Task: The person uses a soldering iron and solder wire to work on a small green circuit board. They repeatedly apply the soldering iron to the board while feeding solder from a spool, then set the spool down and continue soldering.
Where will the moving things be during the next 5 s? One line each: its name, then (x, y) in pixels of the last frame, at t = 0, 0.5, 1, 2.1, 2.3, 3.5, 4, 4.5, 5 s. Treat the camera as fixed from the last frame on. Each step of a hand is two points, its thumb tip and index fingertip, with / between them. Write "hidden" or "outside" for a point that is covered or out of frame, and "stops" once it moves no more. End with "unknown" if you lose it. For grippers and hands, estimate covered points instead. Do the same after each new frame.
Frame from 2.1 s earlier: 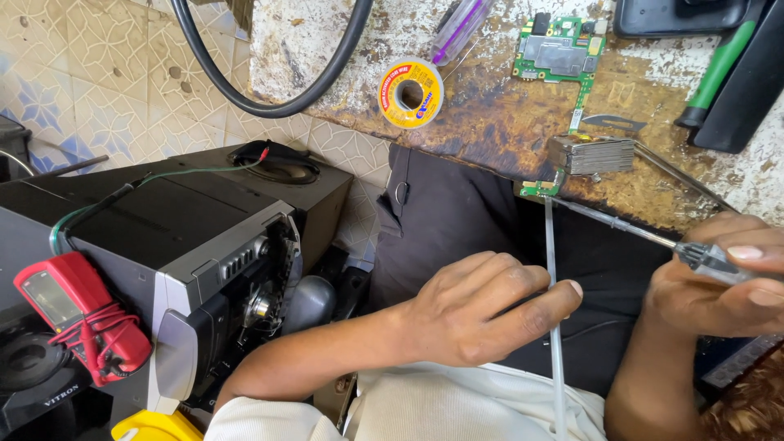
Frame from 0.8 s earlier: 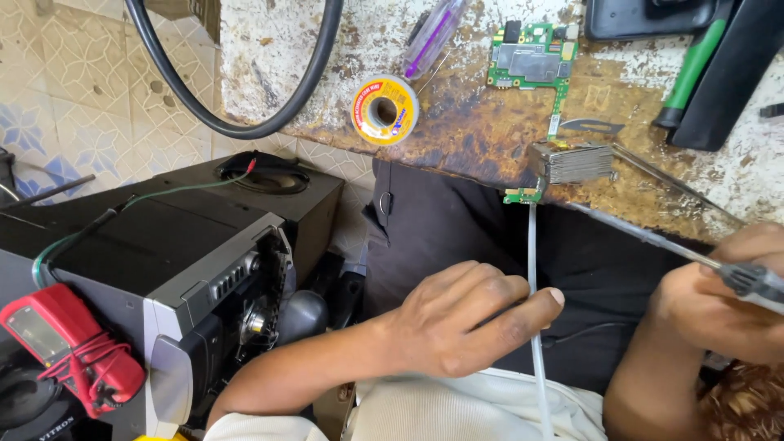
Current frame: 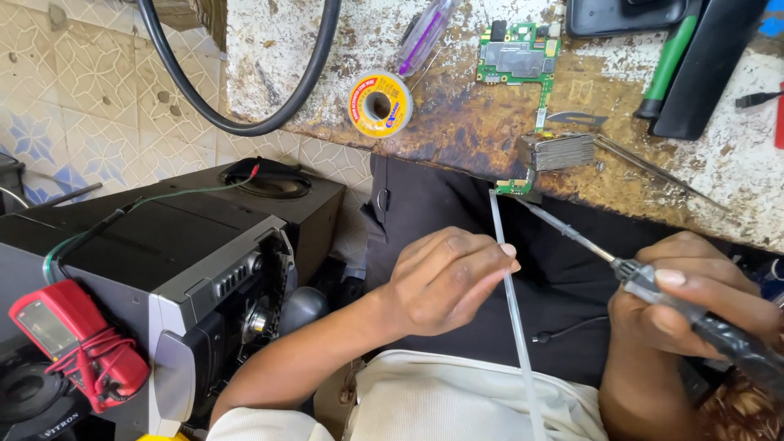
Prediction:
soldering iron with taped handle: (647, 283) (638, 281) (637, 282) (652, 269) (651, 269) (674, 277) (712, 268) outside hidden
long translucent plastic tube: (514, 314) (522, 316) (522, 313) (517, 306) (516, 304) (521, 313) (516, 349) (511, 327) (504, 310)
left hand: (504, 266)/(507, 255) (517, 271)/(516, 259) (515, 267)/(515, 256) (493, 264)/(517, 252) (489, 262)/(516, 250) (515, 267)/(518, 258) (506, 282)/(514, 269) (507, 304)/(518, 288) (513, 300)/(521, 285)
right hand: (662, 315)/(686, 283) (648, 310)/(668, 283) (650, 316)/(669, 286) (680, 305)/(684, 270) (679, 303)/(684, 270) (729, 311)/(711, 279) (772, 292)/(756, 258) outside unknown

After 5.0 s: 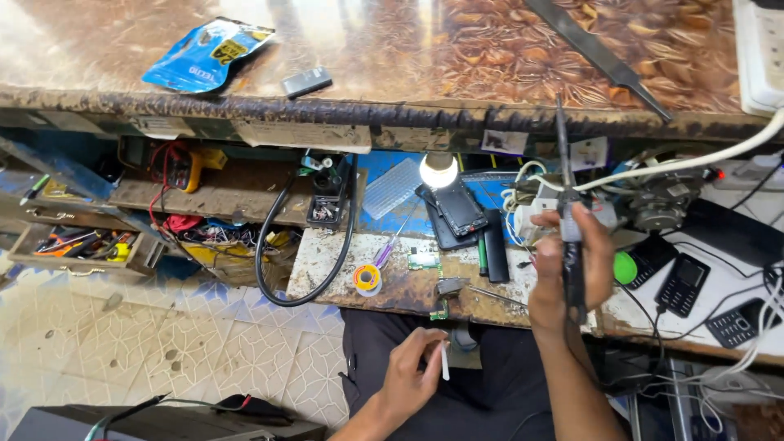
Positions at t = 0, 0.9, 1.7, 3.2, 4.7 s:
soldering iron with taped handle: (570, 214) (637, 267) (594, 274) (507, 317) (506, 316)
long translucent plastic tube: (443, 358) (444, 356) (440, 369) (396, 360) (397, 362)
left hand: (445, 346)/(448, 340) (445, 344)/(449, 339) (446, 344)/(448, 335) (425, 322)/(431, 315) (425, 323)/(429, 313)
right hand: (555, 249)/(578, 216) (596, 287)/(640, 262) (581, 292)/(600, 273) (521, 329)/(521, 316) (521, 325)/(521, 313)

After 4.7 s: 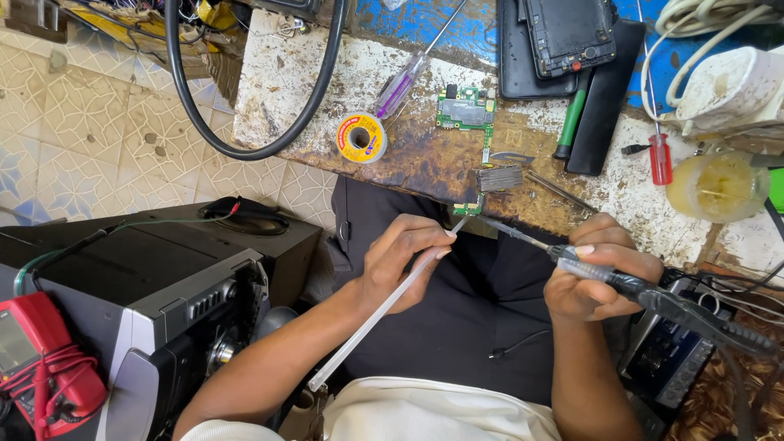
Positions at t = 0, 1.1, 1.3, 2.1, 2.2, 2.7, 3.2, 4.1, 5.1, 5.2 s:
soldering iron with taped handle: (575, 261) (573, 250) (575, 250) (576, 248) (576, 248) (584, 251) (584, 250) (589, 252) stops
long translucent plastic tube: (387, 304) (472, 315) (474, 311) (471, 310) (471, 310) (479, 303) stops
left hand: (441, 245)/(451, 235) (461, 268)/(464, 256) (465, 265)/(464, 253) (464, 260)/(462, 249) (464, 260)/(462, 250) (466, 260)/(469, 247) (464, 253)/(467, 243) (462, 256)/(475, 244) stops
right hand: (600, 297)/(600, 257) (606, 276)/(607, 247) (605, 273)/(603, 248) (608, 273)/(605, 246) (607, 272)/(605, 246) (626, 283)/(610, 252) (627, 283)/(606, 250) (630, 278)/(603, 260) stops

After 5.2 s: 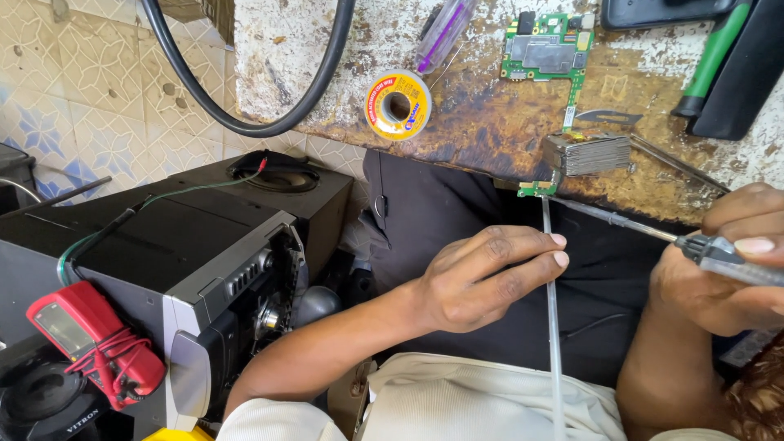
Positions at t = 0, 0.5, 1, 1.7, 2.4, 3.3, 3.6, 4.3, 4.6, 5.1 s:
soldering iron with taped handle: (715, 256) (713, 259) (744, 296) (709, 276) (692, 287) (763, 287) (760, 283) (719, 283) (712, 280) (701, 274)
long translucent plastic tube: (554, 318) (556, 319) (543, 321) (548, 328) (542, 334) (561, 370) stops
solder spool with yellow label: (397, 105) (397, 105) (397, 105) (397, 105) (397, 105) (412, 133) (479, 218) (504, 219) stops
left hand: (535, 276)/(561, 259) (533, 274)/(560, 259) (537, 272)/(554, 260) (541, 278)/(557, 270) (539, 288)/(556, 283) (415, 151)/(382, 120) (470, 239)/(475, 198) (503, 232)/(518, 202) stops
right hand: (779, 301)/(723, 267) (776, 312)/(724, 267) outside/(763, 318) (768, 337)/(748, 275) (728, 339)/(735, 283) outside outside outside/(778, 281) (782, 336)/(768, 278) (765, 328)/(745, 268)

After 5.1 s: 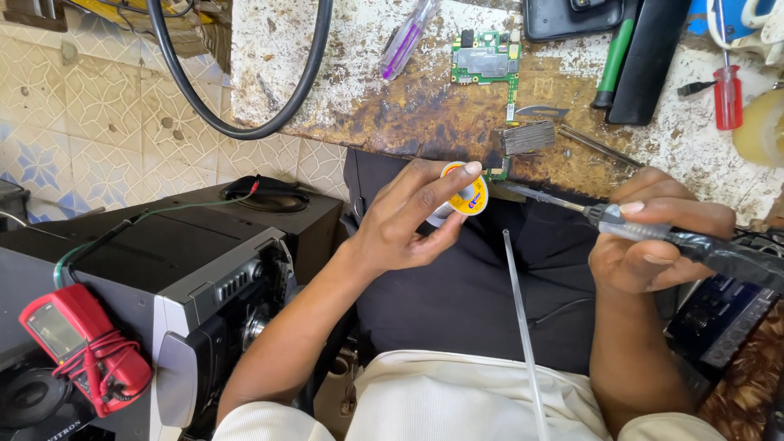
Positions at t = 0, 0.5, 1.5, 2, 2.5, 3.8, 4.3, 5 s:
soldering iron with taped handle: (615, 222) (611, 223) (608, 225) (608, 226) (608, 226) (626, 259) (610, 256) (607, 255)
long translucent plastic tube: (524, 334) (524, 334) (524, 334) (524, 334) (524, 334) (517, 327) (507, 310) (504, 301)
solder spool with yellow label: (459, 192) (459, 192) (460, 192) (460, 192) (462, 192) (362, 113) stops
left hand: (459, 206)/(468, 169) (460, 207)/(468, 169) (461, 209)/(470, 171) (461, 207)/(469, 170) (462, 206)/(472, 171) (504, 344)/(502, 279) (507, 261)/(503, 240) (492, 245)/(487, 230)
right hand: (661, 254)/(650, 215) (653, 258)/(648, 218) (648, 260)/(642, 220) (647, 262)/(641, 219) (647, 262)/(643, 219) (670, 318)/(654, 259) (633, 307)/(628, 255) (633, 317)/(622, 260)

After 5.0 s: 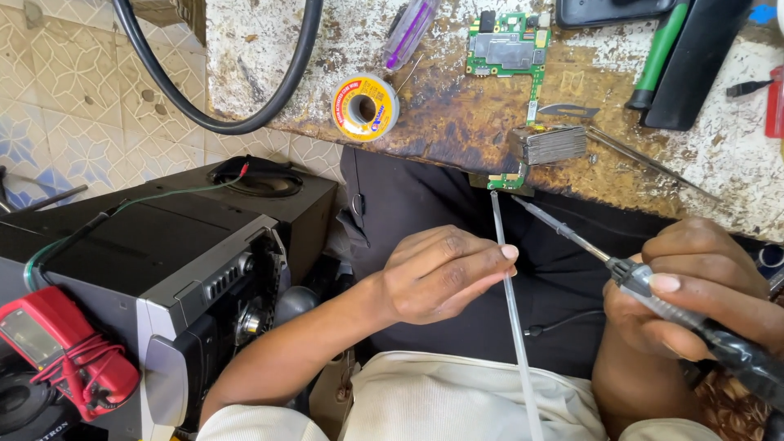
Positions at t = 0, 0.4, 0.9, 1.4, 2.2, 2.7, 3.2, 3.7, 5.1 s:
soldering iron with taped handle: (639, 282) (635, 282) (631, 281) (625, 275) (624, 271) (631, 266) (636, 266) (636, 264) (733, 318)
long translucent plastic tube: (514, 316) (514, 316) (516, 316) (521, 316) (520, 315) (520, 314) (518, 308) (517, 308) (514, 297)
right hand: (669, 359)/(653, 285) (667, 356)/(652, 285) (631, 323)/(655, 288) (638, 332)/(651, 278) (640, 328)/(651, 276) (662, 330)/(651, 268) (677, 324)/(660, 268) (678, 321)/(661, 269) (749, 301)/(748, 318)

